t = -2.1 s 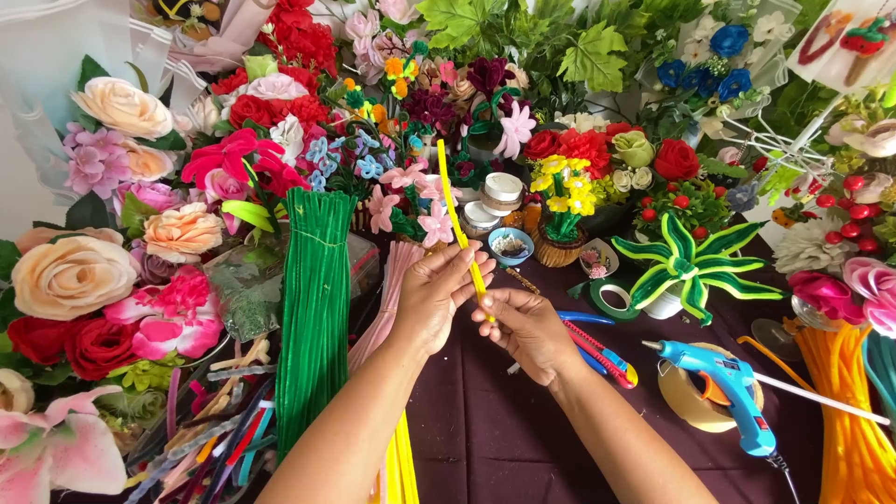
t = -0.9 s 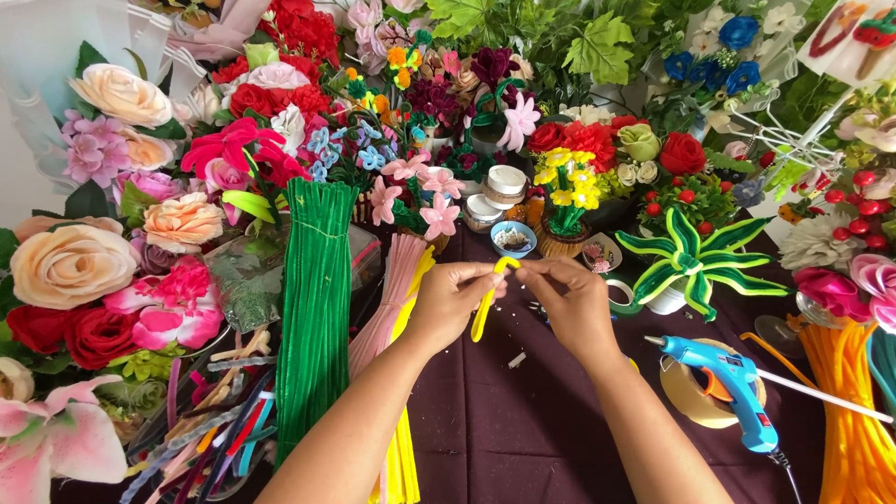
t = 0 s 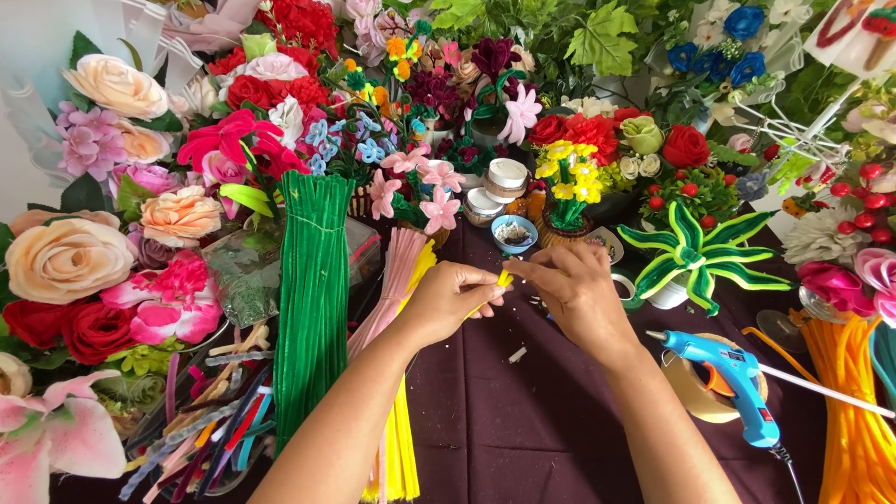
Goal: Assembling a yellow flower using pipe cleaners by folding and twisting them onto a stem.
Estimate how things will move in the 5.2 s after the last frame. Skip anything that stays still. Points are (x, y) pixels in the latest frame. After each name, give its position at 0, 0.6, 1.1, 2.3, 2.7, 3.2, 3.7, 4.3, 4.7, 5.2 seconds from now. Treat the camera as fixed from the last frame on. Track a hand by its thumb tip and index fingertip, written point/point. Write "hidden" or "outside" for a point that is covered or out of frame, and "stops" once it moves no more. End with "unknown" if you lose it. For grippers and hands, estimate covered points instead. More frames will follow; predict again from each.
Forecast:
yellow pipe cleaner: (504, 280) (495, 301) (470, 233) (463, 232) (466, 225) (460, 226) (459, 225) (457, 224) (485, 235) (501, 276)
left hand: (498, 292)/(506, 281) (478, 309)/(492, 310) (485, 248)/(487, 238) (459, 230)/(475, 222) (477, 241)/(483, 228) (472, 237)/(478, 227) (471, 235)/(478, 226) (468, 236)/(476, 221) (487, 257)/(493, 245) (498, 281)/(511, 273)
right hand: (525, 274)/(509, 267) (510, 290)/(503, 295) (479, 288)/(483, 280) (481, 288)/(477, 302) (484, 284)/(483, 303) (488, 283)/(488, 301) (486, 284)/(485, 299) (483, 285)/(475, 298) (524, 257)/(528, 232) (526, 266)/(521, 262)

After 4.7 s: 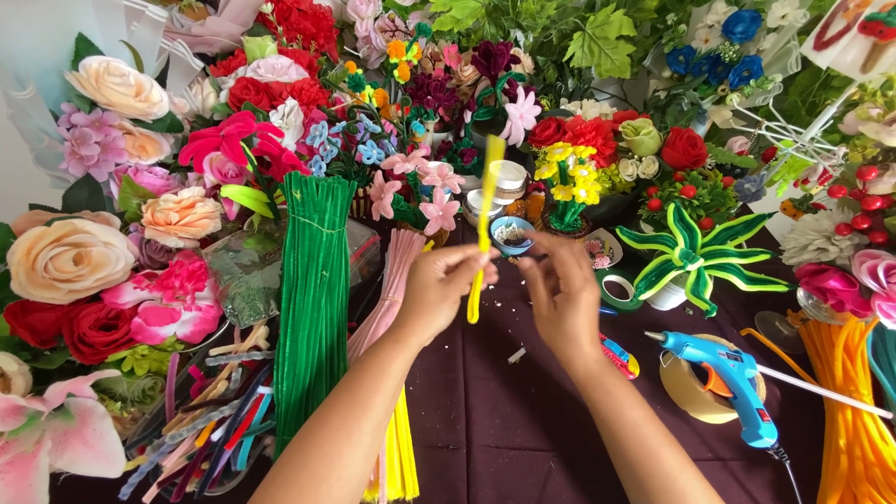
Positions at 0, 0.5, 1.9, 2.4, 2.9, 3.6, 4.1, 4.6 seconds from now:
yellow pipe cleaner: (484, 235) (500, 276) (494, 295) (488, 314) (487, 317) (486, 321) (479, 276) (477, 264)
left hand: (487, 257)/(493, 245) (497, 281)/(510, 274) (505, 273)/(509, 264) (507, 296)/(518, 294) (509, 299)/(522, 297) (510, 305)/(522, 296) (484, 253)/(491, 247) (476, 243)/(483, 230)
right hand: (523, 257)/(527, 232) (525, 266)/(520, 262) (501, 277)/(504, 264) (512, 291)/(499, 267) (517, 296)/(506, 278) (516, 291)/(509, 283) (495, 279)/(472, 284) (487, 285)/(470, 296)

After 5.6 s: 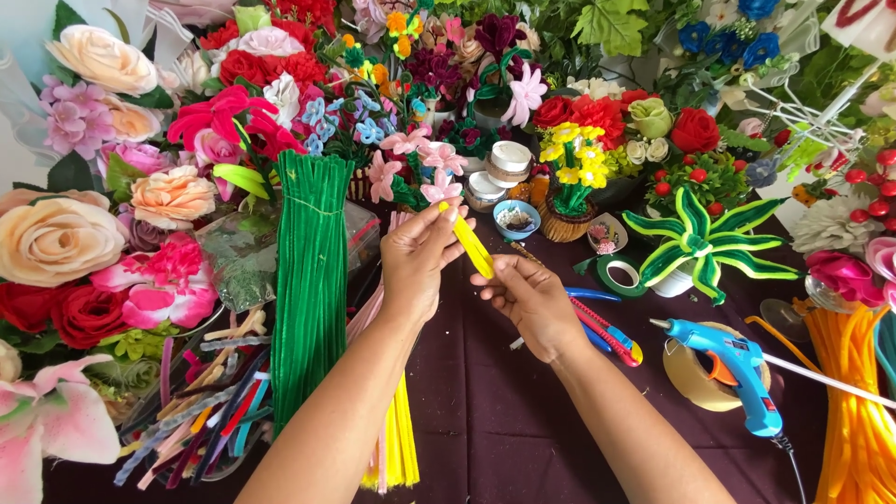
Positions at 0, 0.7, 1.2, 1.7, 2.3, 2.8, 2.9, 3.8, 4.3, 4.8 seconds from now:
yellow pipe cleaner: (469, 242) (465, 240) (472, 243) (465, 246) (468, 247) (466, 250) (472, 247) (467, 242) (478, 222) (480, 233)
blue-handled wire cutters: (585, 308) (585, 308) (585, 308) (585, 308) (585, 308) (585, 308) (585, 308) (550, 291) (550, 255) (530, 281)
left hand: (455, 213)/(455, 193) (447, 213)/(443, 194) (463, 221)/(460, 204) (454, 216)/(451, 198) (458, 218)/(459, 201) (455, 217)/(460, 204) (466, 220)/(472, 206) (472, 230)/(479, 214) (468, 230)/(489, 232) (472, 231)/(475, 257)
right hand: (497, 263)/(483, 262) (485, 273)/(494, 243) (483, 275)/(481, 287) (481, 276)/(468, 277) (481, 275)/(469, 289) (473, 278)/(464, 307) (481, 274)/(467, 301) (573, 302)/(575, 303) (549, 252)/(534, 267) (527, 279)/(487, 281)

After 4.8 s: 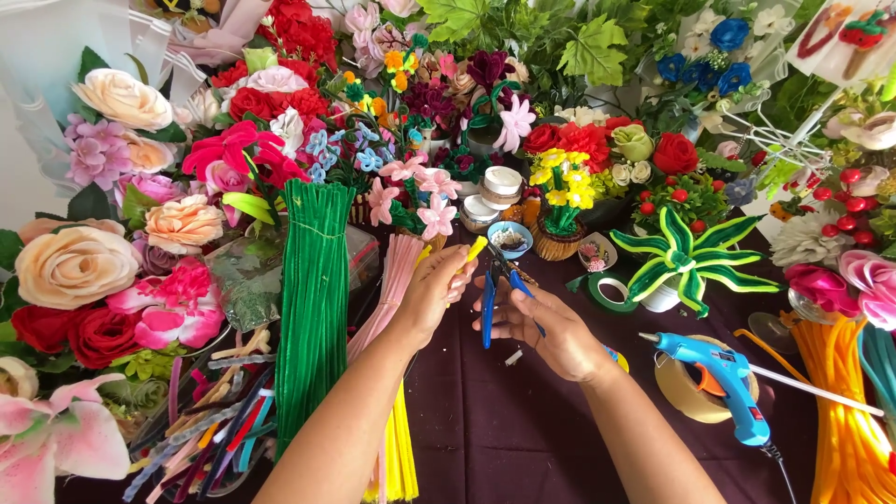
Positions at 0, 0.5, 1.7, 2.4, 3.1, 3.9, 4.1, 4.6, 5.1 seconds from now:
yellow pipe cleaner: (473, 251) (479, 256) (475, 266) (456, 265) (433, 250) (442, 261) (442, 261) (427, 250) (451, 256)
blue-handled wire cutters: (503, 284) (505, 287) (505, 297) (508, 280) (485, 298) (481, 310) (479, 310) (478, 302) (478, 338)
left hand: (466, 249)/(470, 273) (474, 252)/(472, 276) (475, 250)/(472, 278) (456, 243)/(466, 242) (425, 226)/(425, 220) (439, 234)/(439, 231) (441, 234)/(441, 231) (418, 225)/(418, 217) (445, 233)/(449, 223)
right hand: (517, 293)/(481, 296) (521, 294)/(483, 299) (531, 296)/(489, 303) (519, 289)/(497, 265) (487, 310)/(481, 282) (479, 320)/(480, 288) (481, 321)/(482, 291) (485, 317)/(485, 286) (481, 307)/(476, 295)

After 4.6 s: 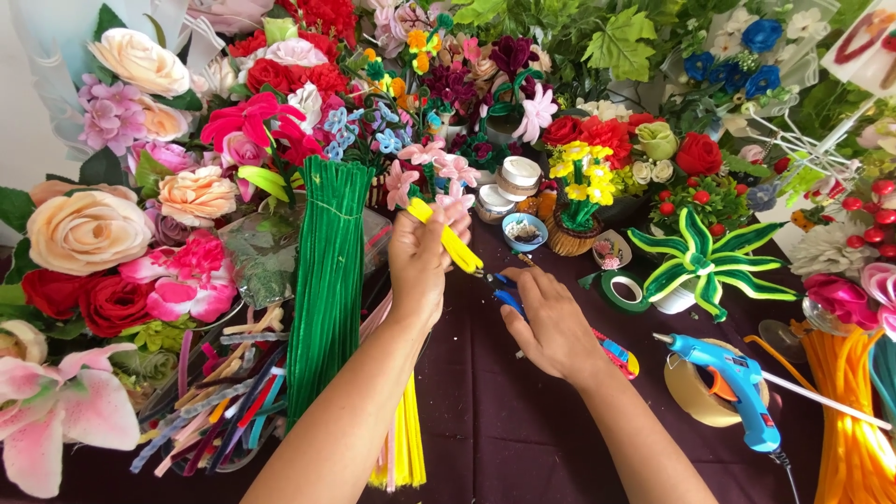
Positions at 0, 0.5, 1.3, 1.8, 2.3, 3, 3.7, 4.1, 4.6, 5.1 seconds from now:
yellow pipe cleaner: (448, 238) (474, 245) (486, 253) (489, 255) (488, 259) (482, 254) (525, 241) (492, 268) (500, 271) (522, 278)
blue-handled wire cutters: (504, 294) (522, 332) stops
left hand: (441, 212)/(441, 203) (470, 221)/(473, 211) (485, 230)/(488, 227) (492, 233)/(495, 231) (486, 235)/(490, 230) (481, 230)/(484, 226) (514, 271)/(502, 248) (497, 255)/(495, 237) (508, 260)/(511, 249) (511, 279)/(519, 274)
right hand: (502, 309)/(503, 278) (497, 298)/(492, 286) (519, 277)/(488, 302) (509, 283)/(498, 315) (506, 286)/(490, 299) (508, 279)/(488, 290) (535, 272)/(529, 265) (517, 279)/(510, 267) (515, 293)/(502, 291) (535, 273)/(533, 274)

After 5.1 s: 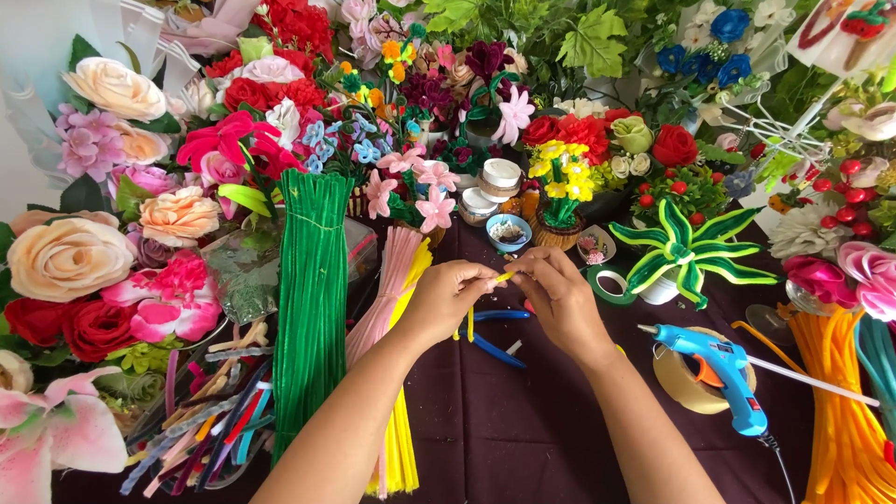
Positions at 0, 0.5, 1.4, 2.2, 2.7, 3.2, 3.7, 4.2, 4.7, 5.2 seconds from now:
yellow pipe cleaner: (501, 279) (500, 287) (499, 283) (481, 271) (484, 267) (493, 267) (485, 272) (486, 269) (467, 260) (473, 280)
left hand: (491, 280)/(499, 275) (491, 288)/(502, 285) (491, 288)/(501, 288) (489, 270)/(491, 255) (490, 272)/(491, 258) (494, 268)/(496, 263) (489, 262)/(489, 255) (488, 259)/(489, 258) (466, 244)/(469, 244) (478, 267)/(477, 249)
right hand: (513, 273)/(511, 274) (508, 287)/(511, 284) (509, 278)/(510, 279) (478, 306)/(475, 300) (483, 287)/(484, 287) (494, 278)/(490, 293) (492, 283)/(487, 289) (489, 283)/(479, 299) (474, 310)/(480, 300) (494, 303)/(496, 293)

